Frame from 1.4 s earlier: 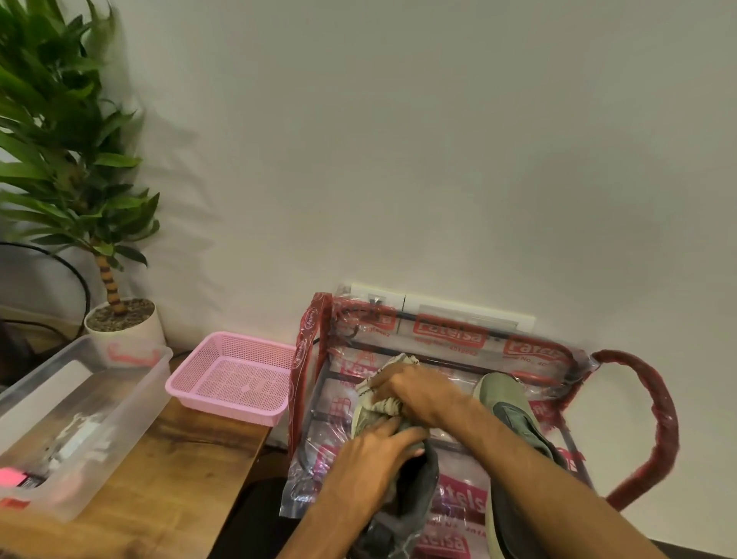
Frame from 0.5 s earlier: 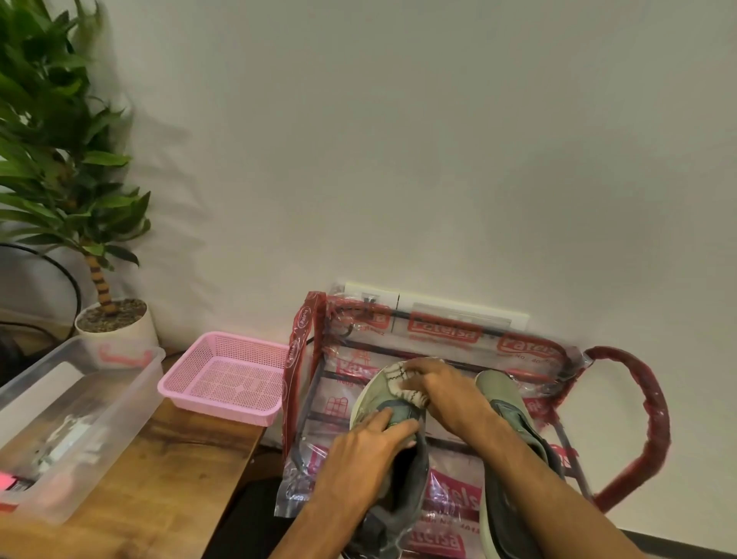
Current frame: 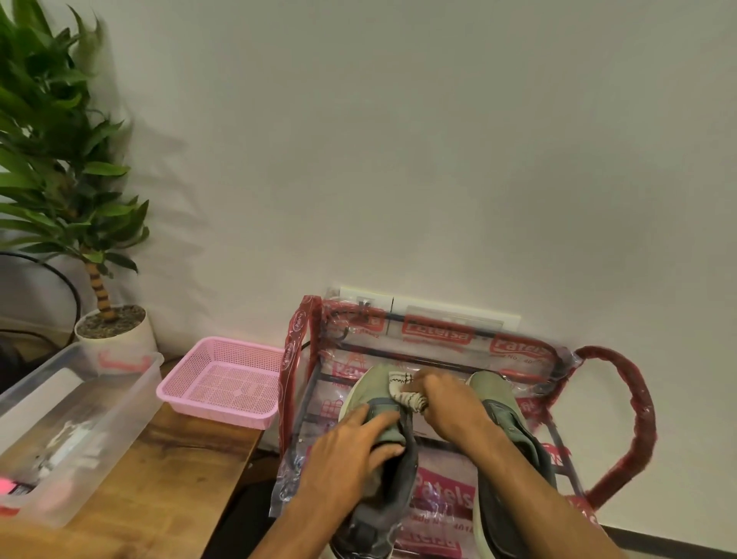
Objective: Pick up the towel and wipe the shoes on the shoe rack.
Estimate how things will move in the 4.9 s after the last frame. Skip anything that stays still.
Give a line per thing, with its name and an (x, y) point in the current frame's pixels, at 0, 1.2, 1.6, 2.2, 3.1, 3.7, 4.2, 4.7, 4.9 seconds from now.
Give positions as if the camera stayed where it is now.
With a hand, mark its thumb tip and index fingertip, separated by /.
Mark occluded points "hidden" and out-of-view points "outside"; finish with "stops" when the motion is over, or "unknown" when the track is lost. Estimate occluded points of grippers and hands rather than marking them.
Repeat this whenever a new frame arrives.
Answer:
striped cream towel: (405, 391) (416, 374) (397, 391) (396, 385) (419, 358) (417, 384) (413, 405) (423, 414) (412, 412)
grey-green sneaker with white sole: (378, 463) (383, 438) (380, 438) (378, 438) (381, 439) stops
left hand: (405, 443)/(405, 405) (406, 447)/(387, 403) (398, 474)/(384, 429) (394, 448)/(385, 417) (400, 454)/(388, 423) (403, 470)/(389, 431) (410, 450)/(396, 417) (413, 425)/(403, 390) (409, 464)/(392, 426)
right hand: (424, 399)/(406, 384) (420, 383)/(399, 368) (415, 404)/(388, 383) (402, 388)/(382, 374) (421, 366)/(416, 357) (428, 385)/(411, 387) (420, 413)/(414, 414) (442, 415)/(442, 426) (424, 407)/(421, 398)

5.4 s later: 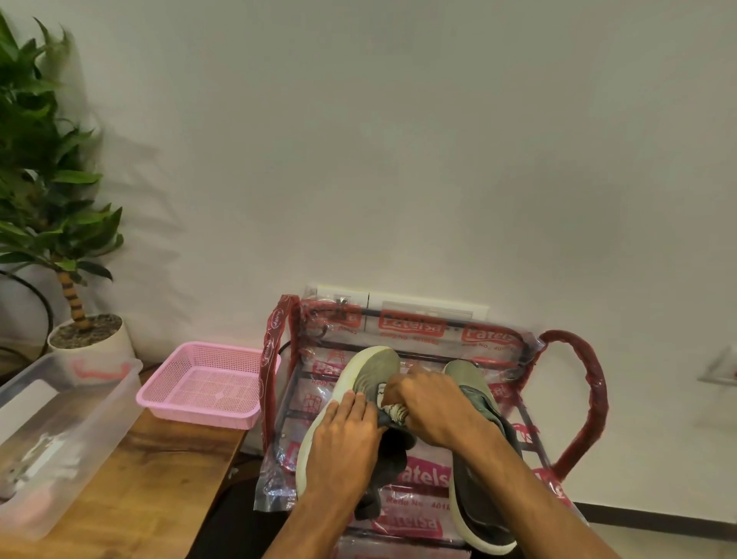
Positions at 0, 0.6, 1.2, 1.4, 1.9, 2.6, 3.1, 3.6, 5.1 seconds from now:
striped cream towel: (393, 408) (389, 398) (413, 392) (399, 373) (378, 398) (395, 373) (384, 396) (376, 396) (404, 431)
grey-green sneaker with white sole: (360, 430) (361, 431) (366, 431) (368, 433) (362, 433) (368, 435) (365, 437) (362, 433) (374, 448)
left hand: (384, 428)/(373, 397) (386, 476)/(372, 435) (400, 442)/(386, 405) (393, 431)/(378, 388) (383, 422)/(370, 383) (392, 431)/(378, 390) (390, 430)/(377, 391) (383, 424)/(372, 398) (373, 433)/(381, 395)
right hand: (395, 403)/(391, 395) (400, 400)/(398, 396) (416, 392)/(411, 400) (413, 384)/(401, 383) (389, 407)/(377, 405) (405, 380)/(400, 374) (393, 397)/(386, 386) (387, 406)/(383, 401) (421, 425)/(419, 436)

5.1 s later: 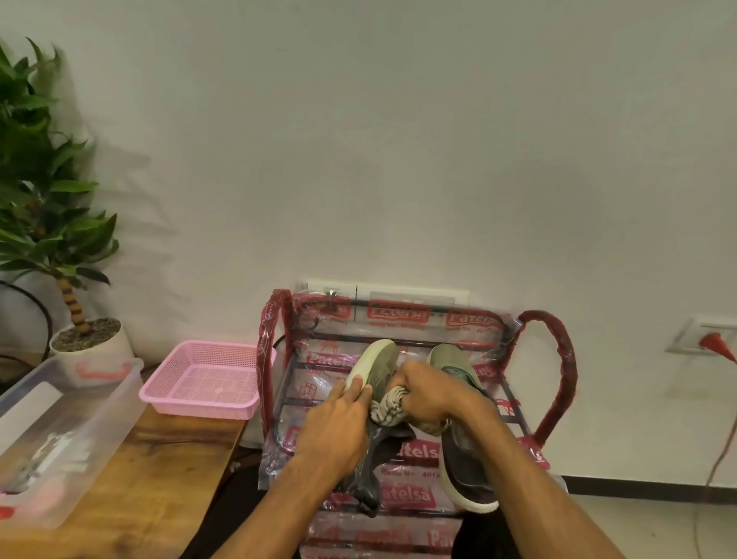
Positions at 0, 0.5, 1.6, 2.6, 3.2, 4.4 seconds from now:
striped cream towel: (393, 406) (378, 396) (375, 427) (405, 443) (368, 422) (363, 427)
left hand: (364, 411)/(371, 376) (372, 428)/(369, 376) (355, 445)/(376, 384) (358, 447)/(366, 382) (349, 444)/(361, 380) (344, 444)/(355, 378)
right hand: (408, 400)/(405, 409) (389, 409)/(381, 401) (387, 434)/(380, 418) (414, 444)/(417, 453) (387, 431)/(360, 399) (387, 445)/(355, 420)

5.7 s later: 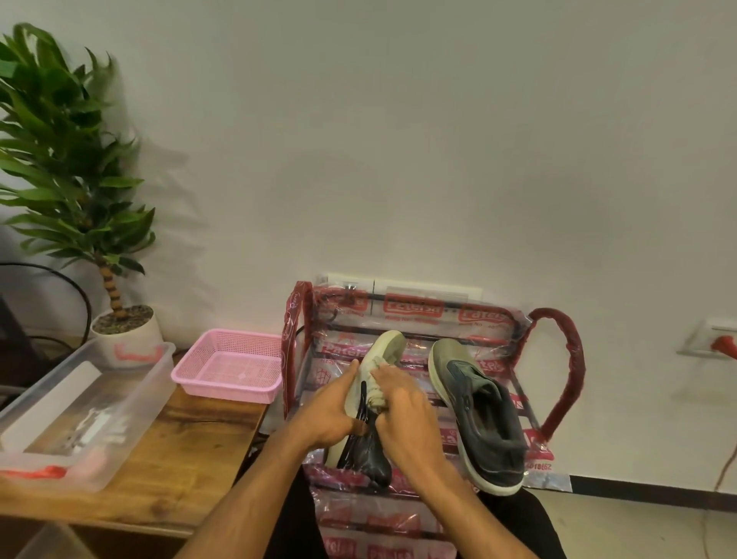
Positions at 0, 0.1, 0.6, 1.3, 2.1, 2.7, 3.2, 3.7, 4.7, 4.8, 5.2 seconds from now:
striped cream towel: (375, 386) (368, 404) (372, 411) (371, 401) (386, 428) (385, 423) (391, 405) (387, 421) (388, 415) (398, 401) (403, 416)
grey-green sneaker with white sole: (367, 411) (370, 410) (371, 409) (371, 408) (383, 405) (383, 400) (379, 410) (383, 401) (382, 399) (378, 407) (380, 406)
left hand: (368, 430)/(361, 358) (370, 422)/(369, 371) (366, 421)/(362, 366) (351, 454)/(359, 368) (344, 458)/(364, 370) (340, 449)/(360, 368) (338, 453)/(362, 369) (340, 445)/(362, 368) (342, 451)/(360, 367) (344, 457)/(361, 367) (341, 451)/(363, 368)
right hand: (389, 409)/(371, 365) (381, 433)/(358, 386) (386, 437)/(364, 401) (383, 409)/(360, 369) (380, 454)/(362, 397) (375, 454)/(361, 396) (377, 427)/(370, 377) (365, 445)/(361, 388) (378, 459)/(362, 401) (383, 435)/(372, 384) (390, 465)/(382, 411)

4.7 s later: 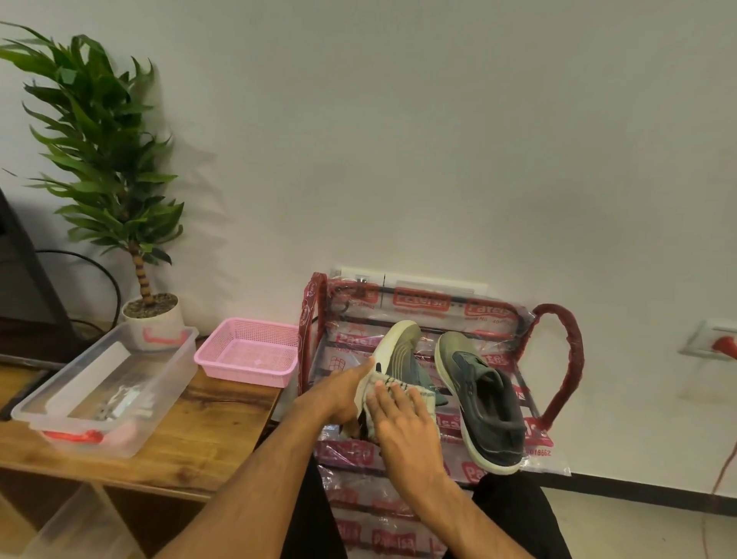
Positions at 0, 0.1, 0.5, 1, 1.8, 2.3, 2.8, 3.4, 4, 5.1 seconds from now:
striped cream towel: (396, 396) (406, 384) (410, 399) (394, 382) (395, 396) (398, 381) (418, 385) (385, 396) (380, 391) (423, 354)
grey-green sneaker with white sole: (390, 383) (387, 390) (389, 388) (385, 391) (392, 383) (392, 389) (391, 389) (391, 385) (389, 375) (401, 366)
left hand: (353, 427)/(371, 353) (354, 433)/(372, 353) (352, 428)/(374, 353) (351, 428)/(372, 353) (356, 425)/(374, 354) (354, 415)/(378, 350) (352, 421)/(372, 351) (352, 421)/(373, 352) (352, 411)/(370, 354) (384, 405)/(389, 332)
right hand: (386, 436)/(372, 383) (391, 415)/(382, 368) (397, 443)/(390, 394) (407, 399)/(391, 361) (379, 423)/(370, 370) (380, 401)/(377, 356) (428, 402)/(414, 396) (393, 421)/(387, 391) (386, 407)/(370, 387) (433, 371)/(413, 363)

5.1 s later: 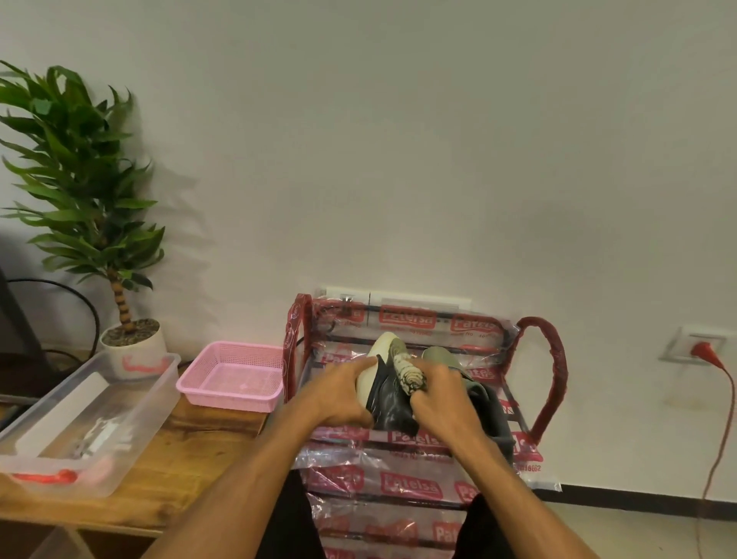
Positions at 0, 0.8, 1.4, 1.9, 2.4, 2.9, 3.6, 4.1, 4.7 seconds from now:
striped cream towel: (408, 373) (417, 338) (425, 330) (423, 351) (424, 347) (433, 353) (411, 334) (411, 340) (413, 351)
grey-green sneaker with white sole: (387, 386) (402, 371) (393, 359) (388, 374) (386, 370) (388, 360) (388, 367) (395, 367) (404, 376)
left hand: (370, 427)/(374, 351) (390, 384)/(402, 314) (404, 381)/(385, 316) (397, 403)/(377, 340) (397, 384)/(374, 328) (401, 380)/(374, 323) (409, 390)/(382, 329) (405, 385)/(388, 323) (412, 388)/(402, 331)
right hand: (419, 391)/(398, 383) (424, 354)/(404, 336) (416, 372)/(391, 327) (400, 421)/(385, 364) (415, 402)/(394, 356) (419, 398)/(404, 364) (396, 355)/(377, 319) (413, 359)/(388, 337) (415, 357)/(395, 340)

